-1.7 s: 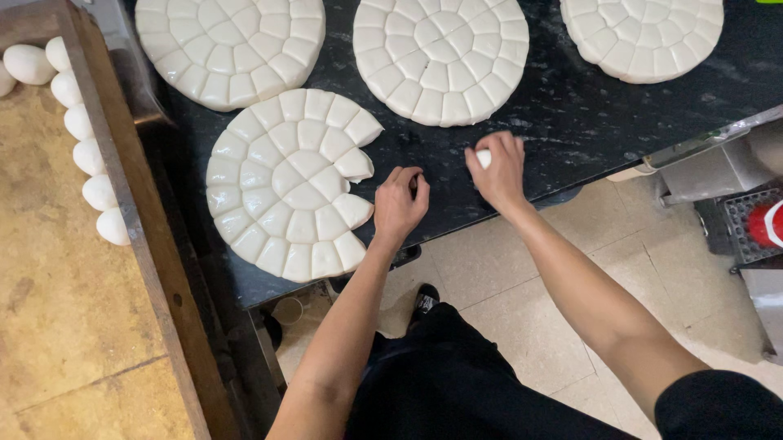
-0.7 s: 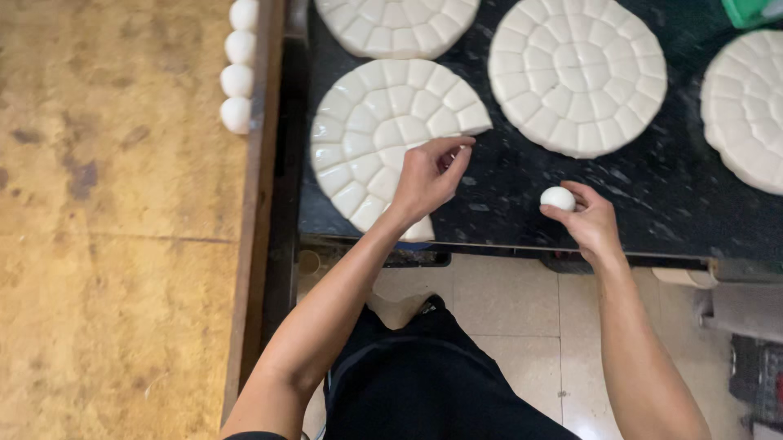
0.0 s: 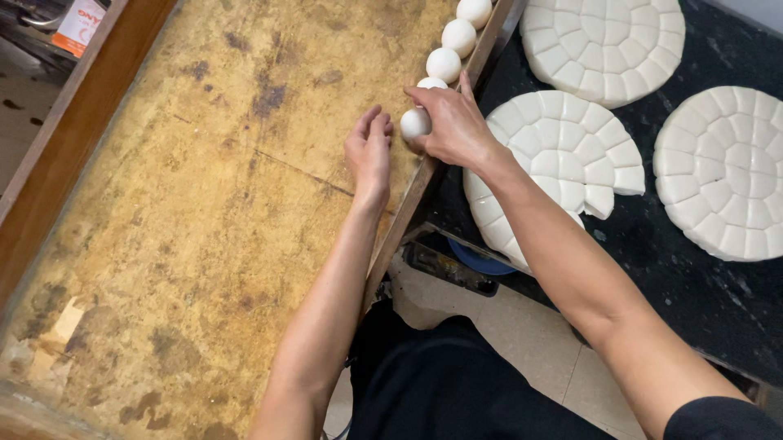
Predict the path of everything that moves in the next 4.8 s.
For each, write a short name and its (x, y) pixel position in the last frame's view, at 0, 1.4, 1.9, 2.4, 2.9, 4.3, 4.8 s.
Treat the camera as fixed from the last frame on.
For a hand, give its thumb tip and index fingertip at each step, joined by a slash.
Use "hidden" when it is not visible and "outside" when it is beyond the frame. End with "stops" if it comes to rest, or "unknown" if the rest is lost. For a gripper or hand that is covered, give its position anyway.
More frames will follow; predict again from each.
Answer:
white dough ball: hidden (688, 297) (649, 316) (648, 314) (645, 309) (656, 287) (684, 290)
left hand: (381, 116)/(381, 107) (656, 241)/(658, 232) (657, 260)/(670, 248) (664, 259)/(673, 249) (671, 257)/(672, 251) (672, 263)/(674, 252) (673, 258)/(673, 244)
right hand: (409, 134)/(405, 84) (684, 289)/(701, 280) (650, 307)/(662, 304) (651, 303)/(663, 304) (653, 299)/(669, 298) (651, 278)/(667, 280) (677, 280)/(707, 280)

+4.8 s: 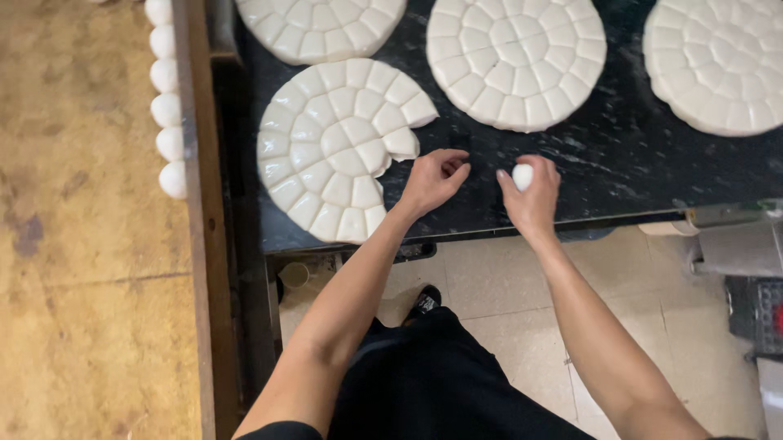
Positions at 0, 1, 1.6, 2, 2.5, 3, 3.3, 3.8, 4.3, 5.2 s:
white dough ball: (522, 176) (195, 211) (157, 217) stops
white dough ball: (376, 220) hidden (384, 214) (402, 212) (498, 161) (507, 182) hidden hidden hidden (496, 162)
left hand: (470, 166)/(467, 152) (131, 224)/(145, 208) (289, 151)/(288, 133) (399, 131)/(402, 122) (471, 160)/(470, 151) (462, 153)/(473, 142) (455, 142)/(464, 144) (450, 147)/(458, 151) (460, 150)/(468, 158) (449, 154)/(454, 163)
right hand: (502, 174)/(521, 161) (168, 231)/(120, 189) (363, 211)/(382, 203) (386, 214)/(395, 196) (499, 154)/(515, 150) (510, 177)/(523, 176) (463, 191)/(474, 186) (469, 179)/(478, 177) (471, 181)/(483, 172) (484, 149)/(499, 146)

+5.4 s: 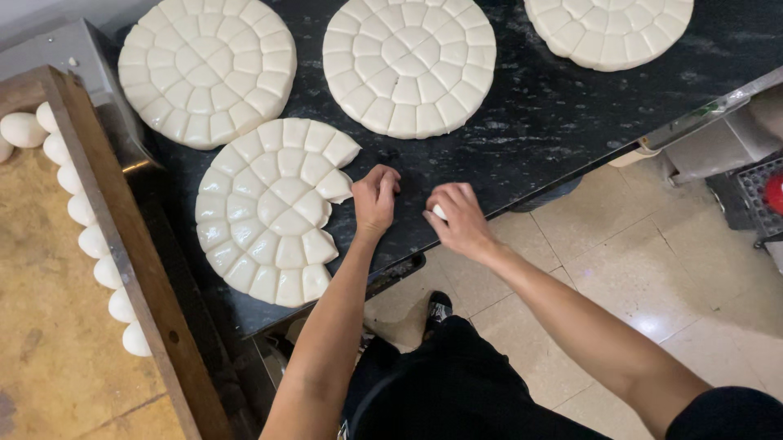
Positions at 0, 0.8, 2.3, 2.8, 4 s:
white dough ball: (439, 211) (445, 174) outside stops
white dough ball: (341, 149) (341, 149) (341, 149) (341, 149) (368, 172)
left hand: (389, 173)/(396, 179) (376, 179)/(388, 182) outside (9, 114)/outside (322, 184)/(298, 157)
right hand: (426, 215)/(431, 207) (425, 177)/(435, 167) outside (269, 114)/(268, 107) (346, 169)/(361, 164)

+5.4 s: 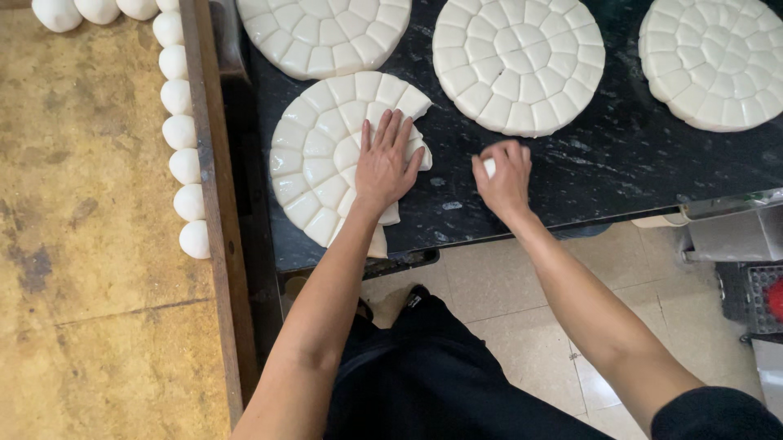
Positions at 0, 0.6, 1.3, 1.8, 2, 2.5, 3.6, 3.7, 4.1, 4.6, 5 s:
white dough ball: (489, 167) (478, 149) (455, 198) (459, 203) (486, 155) (485, 151) (473, 172) (484, 175) (470, 176) (98, 21) outside
left hand: (420, 151)/(406, 116) (421, 151)/(407, 116) (420, 150)/(406, 115) (419, 149)/(405, 114) (420, 149)/(405, 114) (419, 149)/(404, 114) (419, 149)/(405, 112) (418, 150)/(404, 114) (367, 113)/(362, 92) (65, 52)/(60, 41) (84, 60)/(70, 48)
right hand: (472, 158)/(483, 154) (457, 143)/(469, 140) (442, 198)/(449, 191) (445, 201)/(453, 192) (469, 144)/(481, 144) (465, 143)/(477, 142) (455, 163)/(465, 154) (461, 188)/(479, 160) (460, 192)/(463, 164) (108, 44)/outside (27, 7)/outside

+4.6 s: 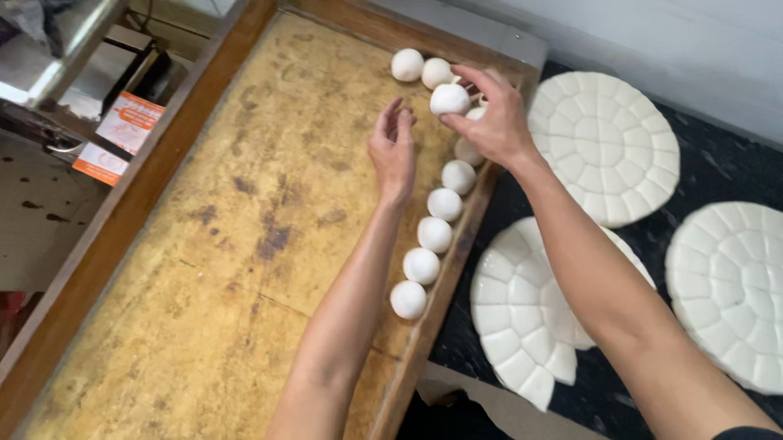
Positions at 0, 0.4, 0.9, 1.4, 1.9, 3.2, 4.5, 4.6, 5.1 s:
white dough ball: (449, 101) (384, 45) (386, 58) stops
white dough ball: hidden hidden hidden (617, 324) (674, 388) (648, 401) (635, 357) (640, 389) (661, 375)
left hand: (406, 110)/(401, 97) (411, 118)/(402, 103) (473, 120)/(469, 105) (627, 312)/(632, 294) (624, 331)/(616, 301) (631, 308)/(628, 293) (643, 287)/(644, 277) (643, 285)/(643, 272) (552, 187)/(557, 175)
right hand: (445, 121)/(456, 71) (384, 58)/(381, 3) (601, 156)/(600, 143) (630, 321)/(633, 332) (650, 374)/(684, 378) (629, 386)/(648, 386) (619, 349)/(633, 351) (631, 376)/(647, 375) (639, 377)/(673, 360)

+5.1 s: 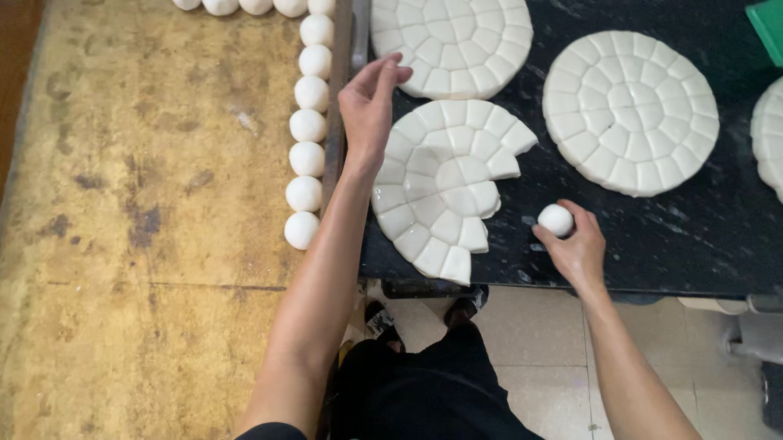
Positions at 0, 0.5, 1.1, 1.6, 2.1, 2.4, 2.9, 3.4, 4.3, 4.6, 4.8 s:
white dough ball: (555, 221) (327, 20) (301, 17) stops
white dough ball: (520, 138) (520, 138) (520, 138) (520, 129) (585, 201) (554, 179) (562, 179) (566, 181) (566, 211) (530, 211) (573, 211)
left hand: (390, 67)/(397, 56) (288, 53)/(278, 39) (352, 41)/(355, 28) (481, 129)/(483, 117) (502, 152)/(503, 141) (511, 163)/(511, 152) (517, 155)/(517, 145) (516, 153)/(517, 138) (513, 145)/(513, 134) stops
right hand: (537, 228)/(561, 204) (329, 45)/outside (415, 27)/outside (501, 132)/(525, 130) (587, 190)/(593, 182) (537, 167)/(552, 170) (544, 168)/(557, 170) (552, 166)/(564, 171) (551, 202)/(566, 202) (514, 210)/(524, 204) (558, 200)/(572, 199)

